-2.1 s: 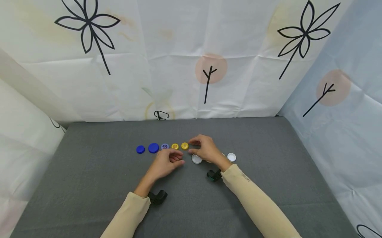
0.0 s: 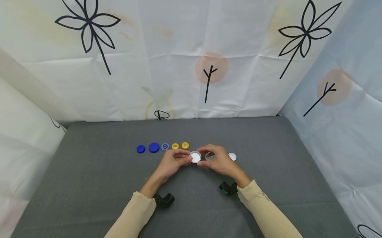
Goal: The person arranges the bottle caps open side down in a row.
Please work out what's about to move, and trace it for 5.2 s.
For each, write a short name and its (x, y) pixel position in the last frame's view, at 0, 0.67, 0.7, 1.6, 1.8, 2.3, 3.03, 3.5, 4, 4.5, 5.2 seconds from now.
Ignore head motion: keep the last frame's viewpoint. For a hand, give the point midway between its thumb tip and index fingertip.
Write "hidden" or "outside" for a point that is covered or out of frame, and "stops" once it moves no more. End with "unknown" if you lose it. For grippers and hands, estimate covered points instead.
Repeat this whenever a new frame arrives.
plain white bottle cap: (195, 157) (194, 159) (194, 159) (194, 158) (194, 156) (193, 153) (193, 156) (195, 154) (196, 146) stops
right hand: (195, 159) (195, 161) (195, 160) (196, 158) (197, 157) (195, 155) (192, 158) (193, 155) (195, 147) (195, 146) (208, 155)

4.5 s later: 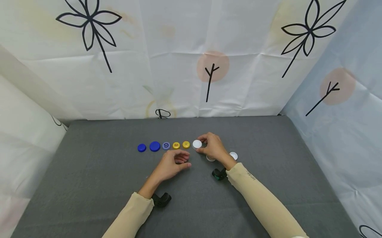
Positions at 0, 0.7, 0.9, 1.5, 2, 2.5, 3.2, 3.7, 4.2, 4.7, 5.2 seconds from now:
large white bottle cap: (211, 157) (211, 157) (212, 156) (212, 155) (209, 155) (204, 156) stops
left hand: (190, 161) (199, 159) (203, 159) (208, 158) (206, 157) (200, 156) (198, 155) (198, 154) (199, 153) (198, 154) (200, 157)
right hand: (196, 145) (209, 154) (212, 157) (212, 158) (209, 157) (204, 158) (205, 154) (205, 153) (205, 153) (203, 154) (202, 156)

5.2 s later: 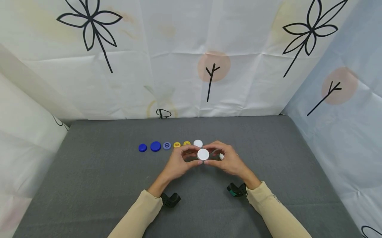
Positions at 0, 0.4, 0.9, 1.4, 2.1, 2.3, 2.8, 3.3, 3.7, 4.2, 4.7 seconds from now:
large white bottle cap: (203, 155) (206, 152) (211, 144) stops
small white cap with dark print: (222, 156) (222, 156) (222, 156) (222, 156) (222, 156) (224, 156) (220, 155) (214, 156) (210, 154) (209, 151) (208, 152)
left hand: (200, 157) (198, 156) (199, 161) (200, 162) (209, 160) (212, 160) (215, 157) (213, 157) (208, 155) stops
right hand: (203, 156) (205, 154) (210, 145) (210, 145) (223, 156) (224, 157) (219, 158) (214, 158) (212, 155) (211, 152) (210, 154)

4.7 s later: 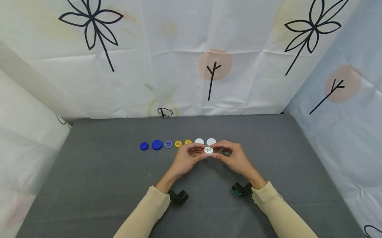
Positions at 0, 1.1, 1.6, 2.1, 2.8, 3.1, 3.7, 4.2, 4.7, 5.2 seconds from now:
small white cap with dark print: (208, 150) (224, 144) stops
white cap with green logo: (234, 155) (234, 155) (234, 155) (234, 155) (235, 155) (233, 156) (224, 158) (218, 157) (215, 154) (214, 153)
left hand: (207, 152) (207, 159) (207, 161) (211, 160) (218, 160) (217, 159) (219, 159) (216, 159) (212, 154) (212, 153)
right hand: (210, 152) (223, 146) (222, 144) (229, 150) (235, 156) (233, 157) (223, 160) (218, 159) (217, 156) (216, 155)

